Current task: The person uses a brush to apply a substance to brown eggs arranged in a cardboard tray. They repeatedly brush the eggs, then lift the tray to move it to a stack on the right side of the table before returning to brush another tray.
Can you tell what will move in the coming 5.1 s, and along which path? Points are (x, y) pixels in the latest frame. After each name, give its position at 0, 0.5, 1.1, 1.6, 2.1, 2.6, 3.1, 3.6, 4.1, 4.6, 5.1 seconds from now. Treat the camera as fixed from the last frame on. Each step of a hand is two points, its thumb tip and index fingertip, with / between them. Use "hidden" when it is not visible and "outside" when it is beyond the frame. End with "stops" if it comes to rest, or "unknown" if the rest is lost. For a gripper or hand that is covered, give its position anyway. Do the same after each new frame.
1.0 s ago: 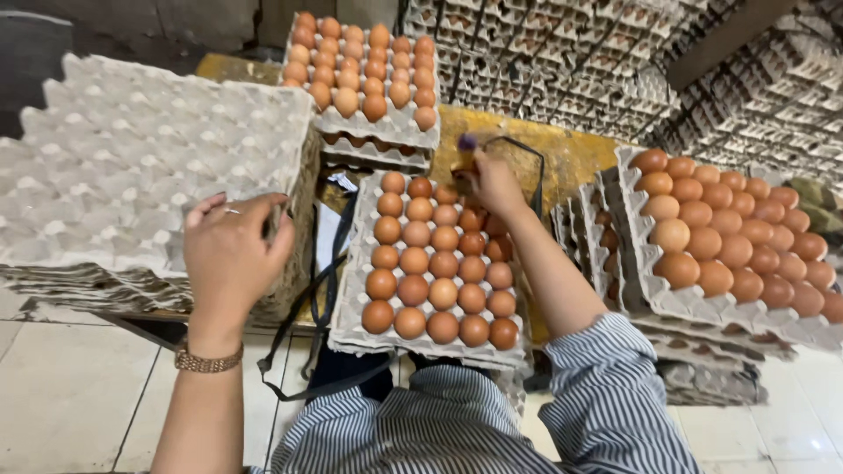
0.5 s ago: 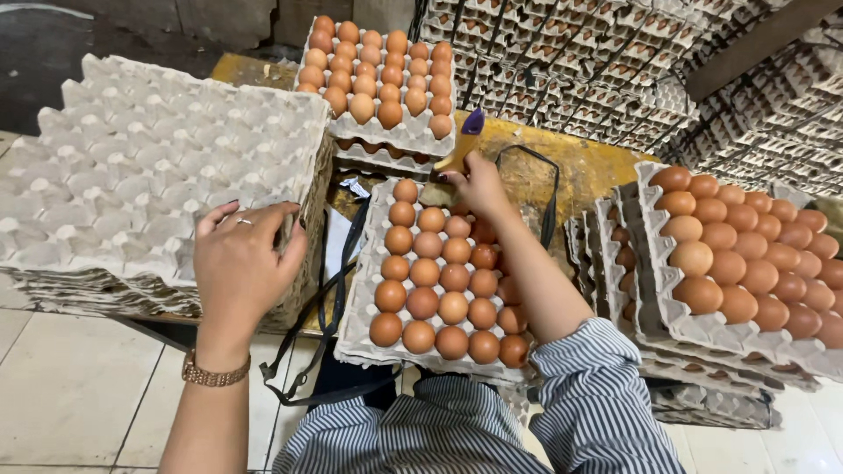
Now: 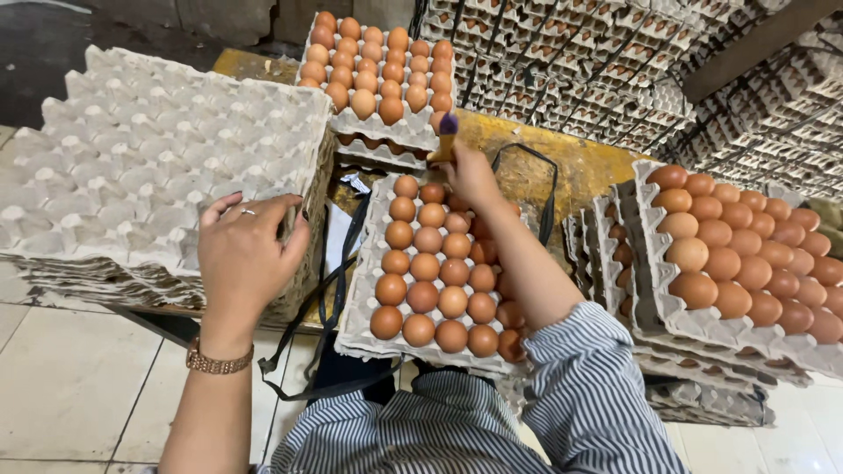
wooden brush with purple tip: (443, 153) (421, 143) (421, 139) (388, 175) (416, 150) (449, 170) (487, 182) (497, 174) (496, 184) (556, 213) (576, 259)
right hand: (436, 162)/(448, 155) (409, 160)/(423, 150) (408, 153)/(428, 152) (383, 193)/(400, 182) (401, 173)/(423, 172) (436, 188)/(454, 181) (470, 199)/(484, 190) (476, 193)/(491, 187) (488, 198)/(496, 186) (535, 218)/(546, 213) (547, 258)/(559, 252)

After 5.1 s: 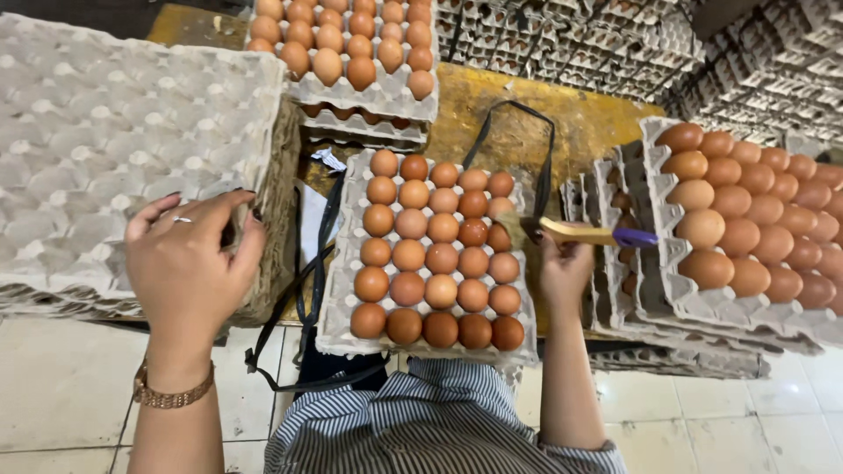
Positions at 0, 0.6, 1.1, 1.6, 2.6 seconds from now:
wooden brush with purple tip: (580, 233) (593, 267) (546, 246) (649, 186) outside
cardboard tray of brown eggs: (435, 252) (435, 252) (438, 244) (504, 198) outside
left hand: (241, 212)/(252, 201) (369, 269)/(362, 236) (357, 230)/(353, 214) (387, 178)/(408, 159) outside/(767, 123)
right hand: (547, 233)/(560, 226) (568, 270)/(572, 251) (523, 244)/(522, 249) (611, 202)/(617, 197) outside

